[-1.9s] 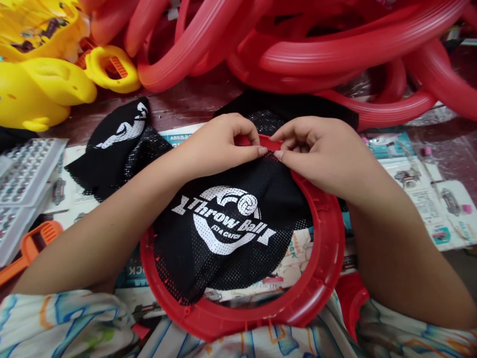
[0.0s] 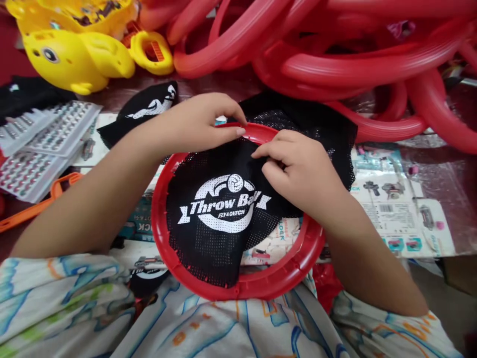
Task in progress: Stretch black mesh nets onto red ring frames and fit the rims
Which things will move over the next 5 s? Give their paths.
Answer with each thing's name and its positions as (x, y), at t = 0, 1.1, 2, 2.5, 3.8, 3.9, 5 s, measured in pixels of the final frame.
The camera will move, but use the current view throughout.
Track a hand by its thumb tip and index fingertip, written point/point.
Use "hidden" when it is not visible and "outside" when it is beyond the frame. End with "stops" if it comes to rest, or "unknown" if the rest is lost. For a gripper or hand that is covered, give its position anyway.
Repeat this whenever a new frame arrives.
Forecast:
black Throw Ball mesh net: (222, 207) (229, 204) (229, 204) (232, 207) (232, 208) (232, 208) (231, 204)
left hand: (242, 132)/(246, 126) (249, 133)/(243, 133) (242, 135)/(239, 136) (261, 139)/(251, 142) (259, 141)/(248, 142) (258, 142)/(247, 143) (251, 137)/(251, 134)
right hand: (271, 158)/(249, 156) (263, 145)/(254, 150) (263, 148)/(253, 147) (275, 142)/(266, 140) (281, 151)/(273, 157) (280, 151)/(272, 158) (277, 163)/(280, 174)

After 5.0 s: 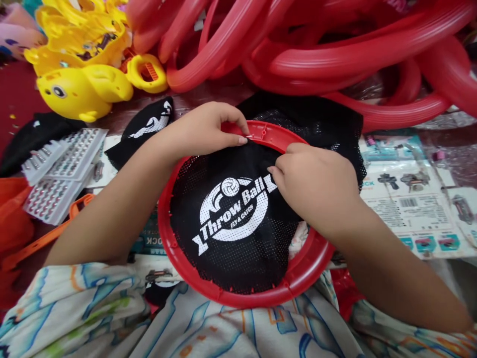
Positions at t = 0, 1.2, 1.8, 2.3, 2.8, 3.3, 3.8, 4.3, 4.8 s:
black Throw Ball mesh net: (233, 212) (238, 215) (239, 216) (241, 214) (243, 215) (237, 218) stops
left hand: (245, 141)/(246, 138) (247, 131)/(242, 136) (241, 138)/(243, 137) (248, 145)/(264, 144) (250, 144)/(269, 144) (243, 150)/(262, 133) (270, 152)/(269, 153) (271, 143)/(265, 147) (270, 145)/(266, 147)
right hand: (276, 165)/(281, 176) (266, 153)/(256, 148) (270, 154)/(259, 152) (281, 145)/(268, 145) (283, 149)/(273, 152) (284, 163)/(274, 156) (295, 156)/(280, 159) (296, 147)/(279, 151) (294, 155)/(283, 156)

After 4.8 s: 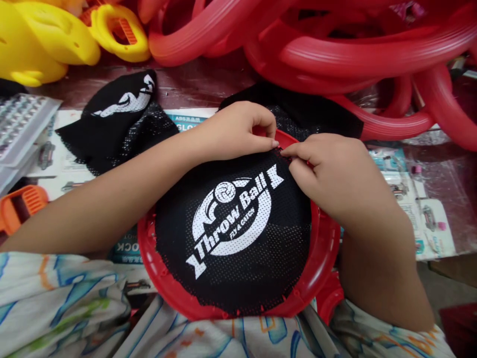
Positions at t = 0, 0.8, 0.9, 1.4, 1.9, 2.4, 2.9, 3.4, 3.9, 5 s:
red ring frame with pegs: (238, 225) (245, 206) (246, 208) (241, 223) (238, 221) (235, 221) (237, 220) (239, 224) (236, 226) (239, 217)
black Throw Ball mesh net: (232, 221) (236, 204) (237, 207) (235, 224) (237, 224) (238, 220) (239, 221) (238, 223) (238, 223) (232, 212)
left hand: (272, 143)/(267, 145) (244, 121)/(241, 125) (242, 122)/(240, 127) (243, 136)/(246, 131) (254, 143)/(248, 144) (258, 128)/(246, 132) (253, 136)/(245, 136) (255, 139)/(247, 140) (255, 140)/(247, 141) (245, 135)/(253, 118)
right hand: (297, 157)/(282, 156) (270, 160)/(268, 140) (270, 158)/(269, 137) (271, 161)/(258, 149) (277, 153)/(259, 155) (280, 144)/(264, 148) (280, 150)/(264, 149) (292, 150)/(284, 134) (288, 147)/(281, 131) (285, 174)/(295, 178)

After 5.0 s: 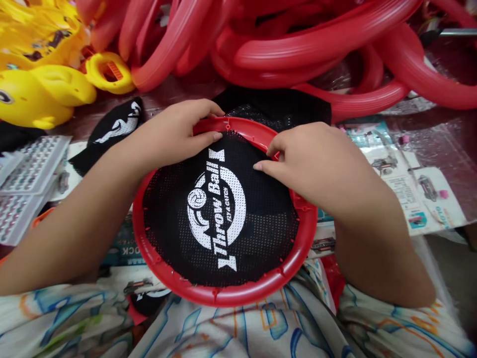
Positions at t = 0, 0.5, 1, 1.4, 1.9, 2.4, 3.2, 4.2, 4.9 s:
red ring frame with pegs: (225, 211) (239, 222) (239, 221) (237, 218) (235, 217) (236, 218) (234, 218) (236, 216) (239, 217)
black Throw Ball mesh net: (218, 207) (234, 221) (234, 220) (233, 217) (233, 216) stops
left hand: (219, 135)/(226, 120) (208, 155)/(210, 120) (238, 149)/(236, 142) (231, 146)/(223, 146) (230, 133)/(219, 138) (230, 136)/(223, 139) (229, 137)/(220, 140) (218, 142)/(215, 141) (241, 143)/(236, 140)
right hand: (261, 165)/(272, 167) (259, 150)/(249, 154) (257, 147)/(253, 158) (252, 139)/(251, 150) (258, 133)/(253, 142) (261, 132)/(257, 141) (258, 134)/(253, 142) (269, 150)/(275, 153) (267, 150)/(270, 152)

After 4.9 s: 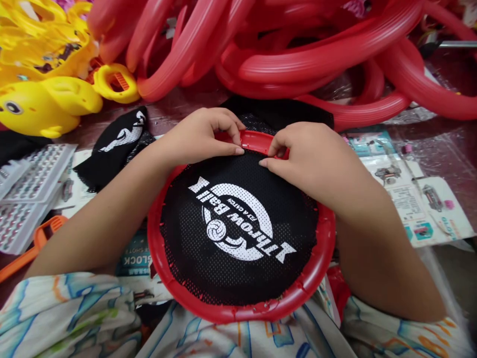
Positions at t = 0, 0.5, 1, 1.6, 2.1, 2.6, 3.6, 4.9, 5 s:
red ring frame with pegs: (241, 226) (241, 225) (241, 224) (241, 223) (243, 226) (243, 225) (237, 224) (249, 221) (253, 223)
black Throw Ball mesh net: (238, 223) (237, 221) (239, 220) (240, 219) (242, 220) (242, 220) (237, 219) (247, 216) (251, 216)
left hand: (242, 152)/(238, 149) (242, 141)/(232, 144) (240, 136)/(233, 140) (237, 140)/(233, 144) (239, 142)/(233, 146) (240, 132)/(234, 138) (256, 143)/(258, 141) (231, 134)/(225, 128) (202, 155)/(189, 147)
right hand: (269, 158)/(271, 161) (274, 148)/(271, 154) (278, 143)/(276, 150) (275, 142)/(275, 149) (279, 143)/(279, 149) (273, 147)/(272, 158) (292, 161)/(292, 167) (301, 146)/(298, 150) (304, 144)/(300, 146)

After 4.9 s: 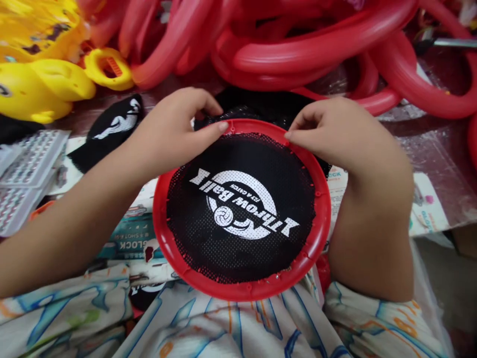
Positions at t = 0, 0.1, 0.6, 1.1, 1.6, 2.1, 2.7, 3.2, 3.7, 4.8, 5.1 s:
red ring frame with pegs: (242, 210) (246, 212) (243, 223) (188, 221) (195, 211) (150, 234) hidden hidden hidden hidden hidden
black Throw Ball mesh net: (241, 206) (244, 206) (240, 209) (190, 206) (193, 188) (161, 209) hidden hidden hidden hidden hidden
left hand: (227, 125)/(222, 118) (198, 144)/(186, 137) (156, 240)/(169, 224) (54, 233)/(113, 195) (132, 287)/(166, 206) (148, 296)/(124, 261) unknown
right hand: (295, 139)/(293, 143) (298, 137)/(295, 140) (289, 131)/(294, 145) outside unknown

